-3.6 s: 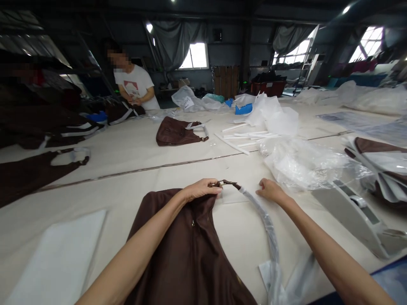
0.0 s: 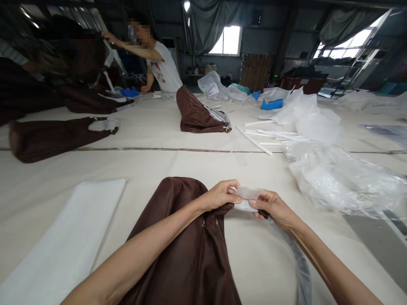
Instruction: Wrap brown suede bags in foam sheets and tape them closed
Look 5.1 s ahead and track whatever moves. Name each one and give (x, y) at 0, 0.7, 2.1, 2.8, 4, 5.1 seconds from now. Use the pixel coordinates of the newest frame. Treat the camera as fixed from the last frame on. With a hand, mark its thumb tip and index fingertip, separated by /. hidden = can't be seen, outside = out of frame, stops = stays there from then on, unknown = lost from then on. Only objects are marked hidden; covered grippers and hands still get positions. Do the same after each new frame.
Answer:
brown suede shoulder bag: (184, 254) (186, 253) (195, 247) (195, 241) (217, 204) (189, 256)
small white foam sheet: (248, 199) (245, 211) (250, 198) (252, 197) (253, 204) (259, 215)
left hand: (245, 202)/(242, 196) (248, 209)/(243, 202) (257, 201)/(248, 202) (257, 204)/(255, 195) (250, 206)/(260, 201) (249, 209)/(263, 209)
right hand: (250, 201)/(245, 199) (255, 208)/(244, 207) (262, 203)/(256, 207) (259, 203)/(259, 198) outside outside

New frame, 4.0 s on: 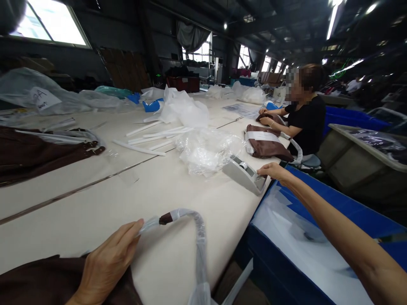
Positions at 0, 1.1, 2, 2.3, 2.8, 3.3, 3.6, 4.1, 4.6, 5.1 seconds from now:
brown suede shoulder bag: (54, 288) outside outside outside outside outside outside outside outside outside
small white foam sheet: (149, 225) (152, 232) (153, 241) (152, 244) (154, 242) (155, 237) (154, 236) (147, 241) (145, 252) (145, 252)
strip of clear tape: hidden (269, 197) (133, 237) (132, 246) (138, 242) (141, 228) (142, 233) (145, 240) (145, 247) (146, 247)
left hand: (135, 234)/(144, 220) (132, 240)/(150, 225) (137, 244)/(143, 238) (137, 245)/(139, 248) (139, 243)/(138, 250) (137, 241)/(144, 235) (139, 240)/(144, 239) (140, 244)/(142, 248) (141, 245)/(140, 254) (138, 247)/(140, 255)
right hand: (256, 171)/(260, 174) (266, 195)/(274, 202) (135, 237)/(148, 230) (137, 247)/(147, 241) (143, 242)/(147, 237) (139, 227)/(156, 224) (139, 223)/(156, 226) (142, 239)/(153, 231) (146, 242)/(153, 236) (149, 243)/(144, 245)

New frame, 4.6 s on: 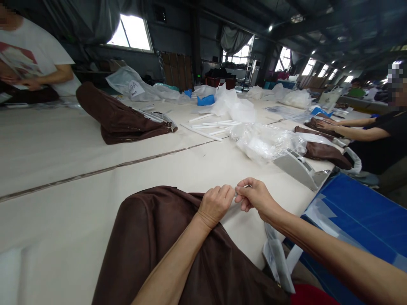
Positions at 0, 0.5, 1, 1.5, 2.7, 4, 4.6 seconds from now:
brown suede shoulder bag: (175, 263) (179, 263) (179, 267) (175, 268) (175, 253) (177, 259) (187, 261)
small white foam sheet: (234, 196) (233, 197) (233, 192) (232, 192) (228, 193) (232, 189) (230, 185)
left hand: (230, 191)/(229, 197) (230, 192)/(228, 198) (228, 191)/(231, 190) (224, 193)/(228, 191) (226, 191)/(229, 182) (230, 194)/(227, 195) (233, 187)/(230, 188)
right hand: (236, 189)/(239, 187) (236, 191)/(231, 192) (236, 189)/(233, 190) (237, 191)/(236, 189) (237, 193)/(230, 190) (235, 188)/(235, 187) (239, 187)/(236, 185)

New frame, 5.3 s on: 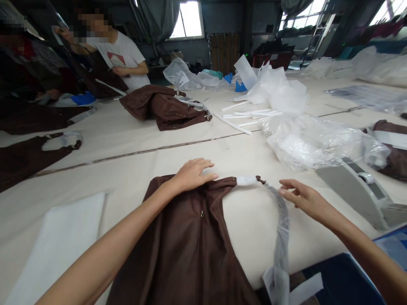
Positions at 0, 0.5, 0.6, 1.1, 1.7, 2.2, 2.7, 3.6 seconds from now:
brown suede shoulder bag: (184, 250) (191, 240) (196, 235) (198, 230) (210, 232) (218, 219) (218, 218) (212, 224)
small white foam sheet: (246, 180) (227, 161) (214, 154) (171, 164) (172, 168) (177, 164) (177, 164) (174, 163)
left hand: (217, 175)/(214, 165) (183, 179)/(174, 181) (176, 182)/(167, 188) (158, 213)/(160, 221) (215, 257)/(217, 226) (240, 167)/(238, 175) (239, 149)/(239, 156) (233, 145)/(233, 147)
right hand: (279, 192)/(278, 187) (266, 180)/(268, 181) (252, 153)/(255, 151) (259, 186)/(260, 190) (272, 181)/(267, 179) (266, 178)/(259, 179) (272, 170)/(266, 164) (244, 151)/(243, 162)

